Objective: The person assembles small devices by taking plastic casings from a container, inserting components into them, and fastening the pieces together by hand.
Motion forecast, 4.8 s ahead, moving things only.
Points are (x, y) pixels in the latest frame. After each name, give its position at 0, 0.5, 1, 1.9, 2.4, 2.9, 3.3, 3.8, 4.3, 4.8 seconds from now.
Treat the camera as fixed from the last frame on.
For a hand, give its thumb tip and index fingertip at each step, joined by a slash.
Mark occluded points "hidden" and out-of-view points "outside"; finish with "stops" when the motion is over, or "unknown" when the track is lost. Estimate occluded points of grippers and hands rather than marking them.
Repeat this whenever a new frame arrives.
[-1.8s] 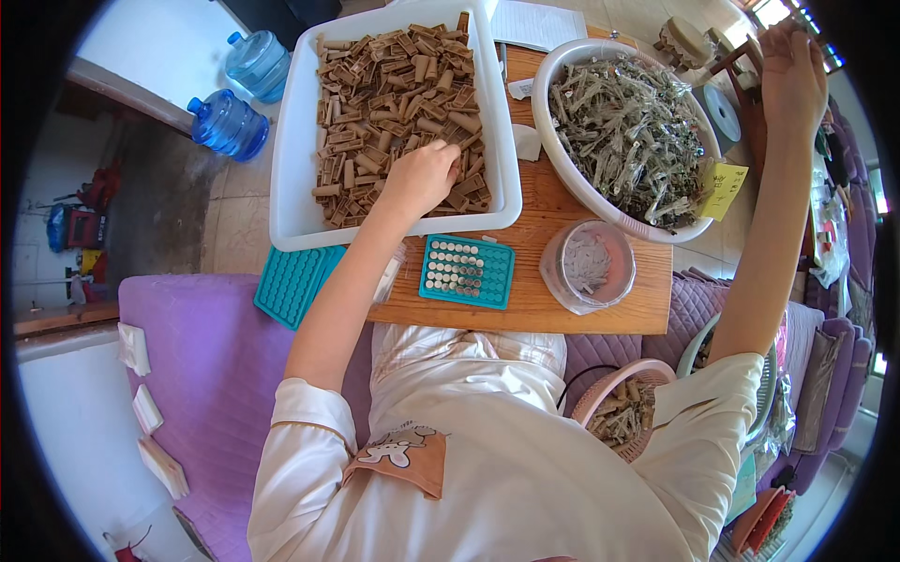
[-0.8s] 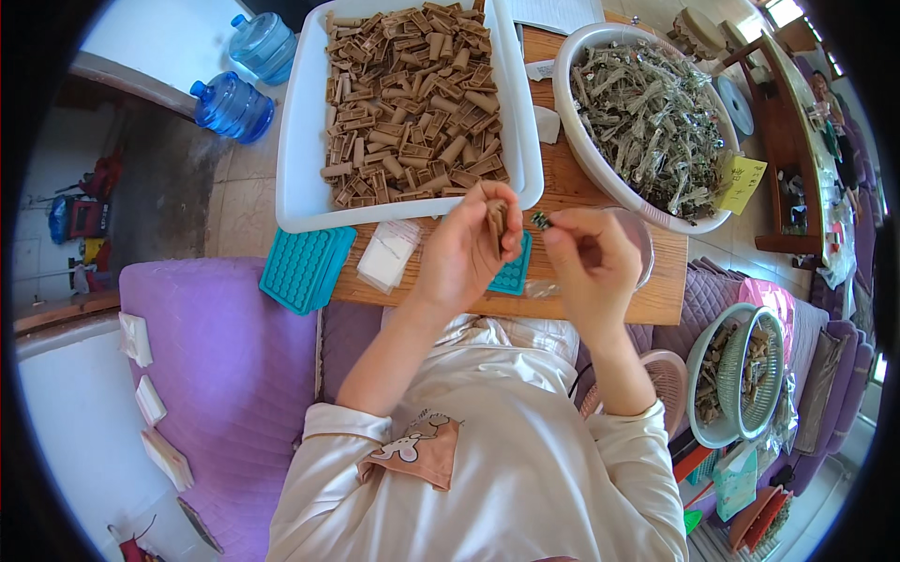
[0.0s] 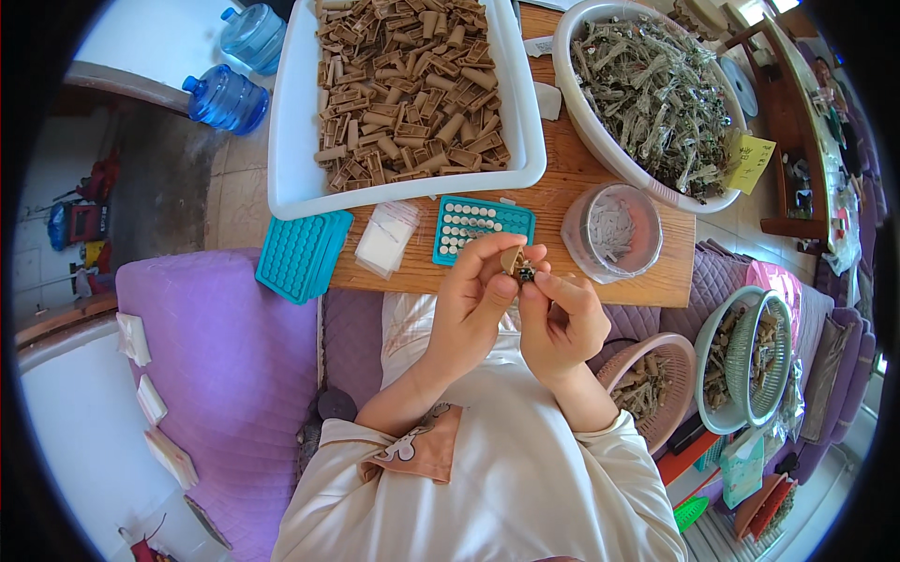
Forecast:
brown plastic casing half: (513, 260) (497, 258) (470, 261) (478, 261) (479, 268) (444, 276) (452, 283) (448, 286) (449, 292) (457, 298)
small circuit board with bagged LED wire: (525, 273) (502, 266) (465, 252) (480, 262) (481, 264) (442, 262) (451, 269) (447, 272) (449, 276) (455, 285)
silver button battery: hidden hidden hidden hidden hidden hidden (481, 251) (448, 278) (451, 283) hidden
silver button battery: hidden hidden hidden hidden hidden hidden hidden hidden (491, 249) (458, 290)
left hand: (509, 281)/(520, 239) (498, 279)/(499, 225) (450, 254)/(475, 228) (482, 271)/(478, 235) (473, 270)/(476, 238) (437, 266)/(444, 244) (451, 278)/(456, 253) (447, 275)/(457, 260) (448, 284)/(458, 267) (458, 295)/(468, 274)
right hand: (526, 281)/(542, 278) (509, 291)/(509, 276) (496, 287)/(506, 274) (484, 270)/(488, 237) (491, 272)/(477, 246) (509, 228)/(507, 209) (491, 253)/(493, 244) (501, 248)/(501, 229) (495, 253)/(497, 237) (474, 288)/(473, 280)

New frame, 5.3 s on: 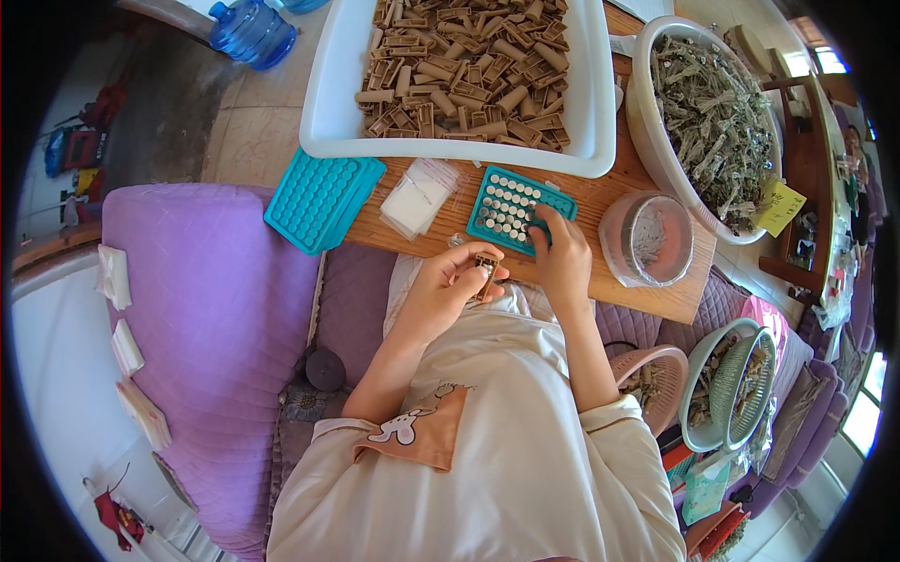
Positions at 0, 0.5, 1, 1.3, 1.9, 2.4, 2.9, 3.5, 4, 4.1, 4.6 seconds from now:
brown plastic casing half: (482, 275) (488, 272) (501, 271) (516, 272) (506, 278) (479, 240) (480, 231) (502, 248) (525, 256) stops
brown plastic casing half: hidden hidden hidden hidden hidden (540, 94) (597, 158) (562, 238) (540, 263) (546, 265) (537, 257)
small circuit board with bagged LED wire: (484, 261) (490, 260) (502, 268) (517, 270) (506, 275) (477, 225) (475, 216) (507, 249) hidden hidden hidden
silver button battery: (530, 225) (525, 254) (507, 271) (501, 265) (491, 251) (482, 240) (483, 231) hidden hidden hidden hidden
left hand: (484, 269)/(499, 256) (490, 271)/(502, 250) (507, 280)/(513, 258) (513, 285)/(518, 262) (505, 291)/(523, 274) (476, 232)/(485, 208) (462, 221)/(474, 194) (503, 266)/(501, 215) (532, 277)/(527, 229) (536, 279)/(531, 229) (547, 285)/(532, 219)
right hand: (538, 229)/(542, 213) (532, 258)/(536, 236) (520, 275)/(517, 262) (537, 275)/(517, 225) (520, 155)/(521, 137) (550, 96)/(539, 91) (605, 170)/(607, 158) (565, 257)/(578, 230) (545, 285)/(563, 261) (551, 289)/(570, 266) (531, 278)/(551, 264)

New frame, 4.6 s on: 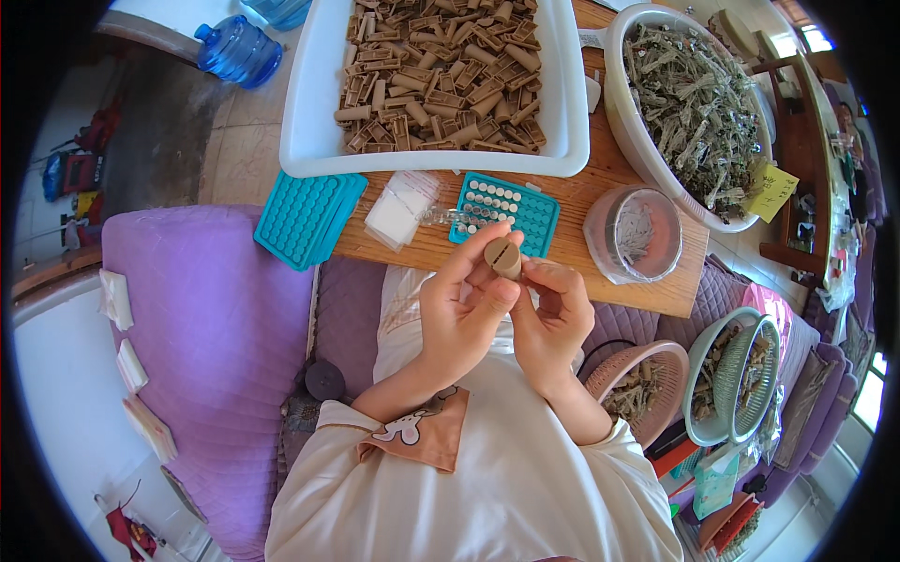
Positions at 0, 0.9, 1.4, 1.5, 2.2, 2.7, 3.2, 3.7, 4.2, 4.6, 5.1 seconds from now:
brown plastic casing half: (496, 256) (503, 292) (445, 255) (439, 251) (491, 249) (497, 264) (507, 276) (506, 284) (510, 282) (523, 275) (526, 268)
brown plastic casing half: (510, 261) (516, 293) (457, 253) (449, 248) (498, 243) (507, 264) (515, 278) (515, 285) (518, 284) (531, 275) (531, 276)
small white plastic pull tab: hidden hidden hidden hidden hidden (571, 247) (531, 263) (533, 274) (532, 270) hidden hidden
left hand: (518, 289)/(501, 225) (520, 307)/(525, 270) (413, 257)/(470, 235) (405, 241)/(463, 222) (469, 238)/(496, 218) (472, 235)/(515, 234) (488, 253)/(525, 247) (493, 262)/(527, 253) (504, 264)/(531, 252) (530, 278)/(536, 259) (532, 295)/(515, 268)
right hand: (508, 283)/(527, 268) (492, 308)/(499, 294) (589, 258)/(590, 245) (630, 238)/(633, 227) (641, 220)/(639, 217) (595, 253)/(588, 239) (544, 279)/(545, 265) (548, 290)/(554, 284) (549, 281)/(545, 275) (552, 282)/(552, 274) (570, 278)/(552, 275)

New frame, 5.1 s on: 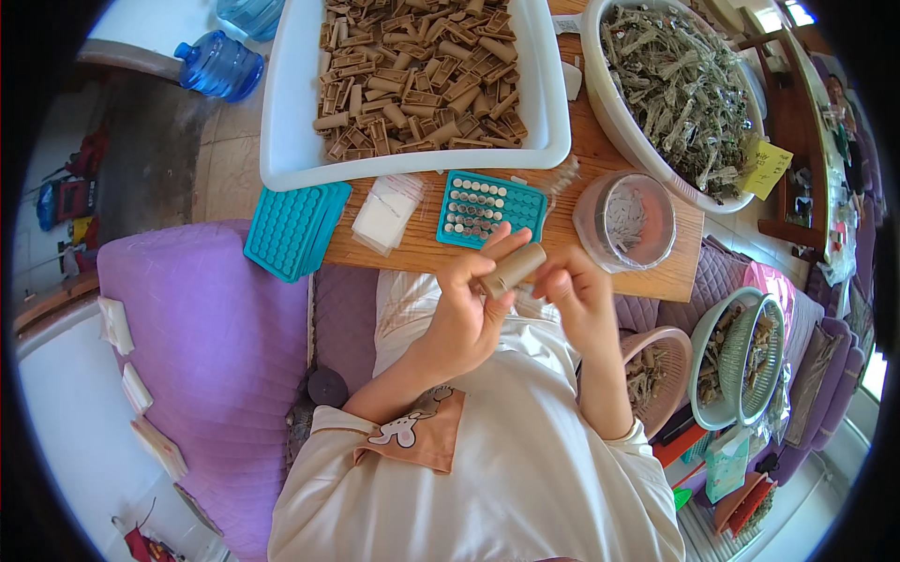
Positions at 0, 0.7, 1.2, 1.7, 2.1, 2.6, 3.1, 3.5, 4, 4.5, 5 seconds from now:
brown plastic casing half: (510, 266) (544, 316) hidden hidden hidden hidden hidden hidden hidden hidden hidden
brown plastic casing half: (516, 274) (554, 317) hidden hidden hidden hidden hidden hidden hidden hidden hidden
brown plastic casing half: hidden hidden hidden hidden (429, 66) (443, 165) (439, 198) (430, 216) (434, 229) (435, 238) (435, 238)
small circuit board with bagged LED wire: hidden hidden hidden hidden hidden hidden (801, 85) (773, 82) (756, 86) (742, 115) (755, 127)
left hand: (519, 292)/(499, 267) (578, 337)/(578, 285) (607, 310)/(601, 235) (414, 97)/(424, 88) (431, 75)/(425, 71) (459, 171)/(449, 139) (456, 209)/(441, 182) (434, 212)/(433, 201) (433, 220)/(433, 211) (438, 227)/(439, 220) (440, 230)/(440, 222)
right hand: (557, 273)/(540, 270) (540, 329)/(528, 313) (636, 318)/(635, 302) (672, 360)/(670, 348) (727, 232)/(728, 222) (727, 116)/(733, 109) (810, 95)/(814, 87) (774, 81)/(777, 69) (759, 76)/(759, 70) (740, 114)/(740, 105) (769, 118)/(764, 111)

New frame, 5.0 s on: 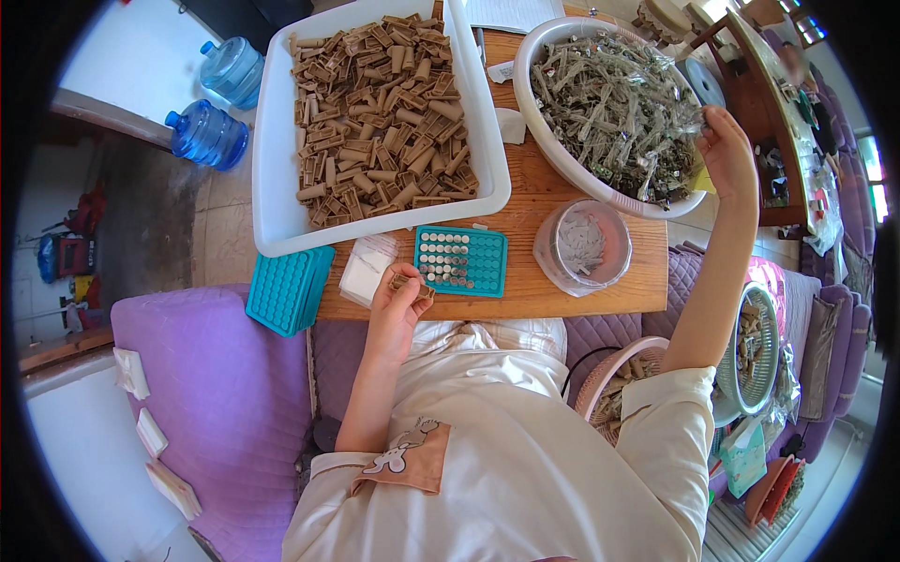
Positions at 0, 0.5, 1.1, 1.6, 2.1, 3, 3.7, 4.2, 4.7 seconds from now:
brown plastic casing half: (411, 287) (415, 287) (411, 289) (429, 312) (415, 314) (409, 336) (424, 305) (434, 313) (442, 314)
small circuit board with bagged LED wire: (697, 126) (757, 40) (748, 57) (513, 221) (455, 291) (456, 323) (470, 314) (455, 321) (455, 321)
left hand: (414, 279)/(414, 272) (418, 280)/(416, 273) (417, 281)/(415, 276) (466, 312)/(452, 281) (463, 303)/(442, 276) (463, 335)/(448, 306) (429, 312)/(432, 272) (457, 343)/(444, 278) (461, 345)/(454, 274)
right hand: (710, 114)/(703, 109) (793, 49)/(782, 36) (766, 74)/(754, 64) (534, 226)/(539, 218) (462, 307)/(471, 297) (460, 342)/(464, 316) (480, 322)/(490, 305) (465, 329)/(470, 319) (467, 333)/(469, 323)

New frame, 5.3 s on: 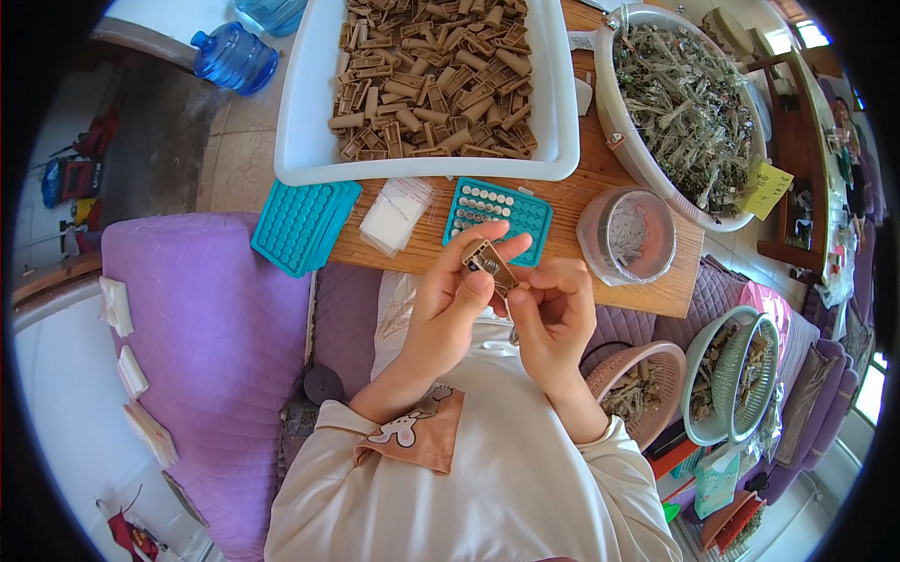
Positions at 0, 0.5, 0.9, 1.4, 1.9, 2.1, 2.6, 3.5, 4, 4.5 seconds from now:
brown plastic casing half: (491, 268) (477, 250) (487, 256) (465, 273) (461, 275) (464, 278) (453, 278) (465, 276) (443, 281) (458, 280)
small circuit board with bagged LED wire: (478, 260) (467, 237) (490, 258) (465, 260) (462, 261) (464, 264) (454, 261) (464, 264) (444, 268) (459, 265)
silver button battery: hidden hidden hidden hidden (507, 243) (494, 256) (458, 265) (450, 270) (445, 273) (461, 271)
silver button battery: hidden hidden hidden hidden hidden hidden hidden (472, 268) (444, 278) (459, 275)
left hand: (485, 277)/(498, 227) (454, 243)/(477, 217) (487, 264)/(494, 232) (466, 271)/(469, 247) (457, 272)/(462, 245) (462, 278)/(466, 248) (451, 267)/(465, 250) (461, 273)/(471, 249) (443, 274)/(455, 259) (458, 272)/(469, 257)
right hand: (508, 293)/(525, 283) (505, 285)/(523, 253) (497, 274)/(508, 228) (523, 243)/(524, 219) (513, 253)/(513, 233) (503, 260)/(506, 248) (504, 251)/(516, 230) (482, 272)/(495, 268) (509, 245)/(528, 227) (519, 241)/(522, 229)

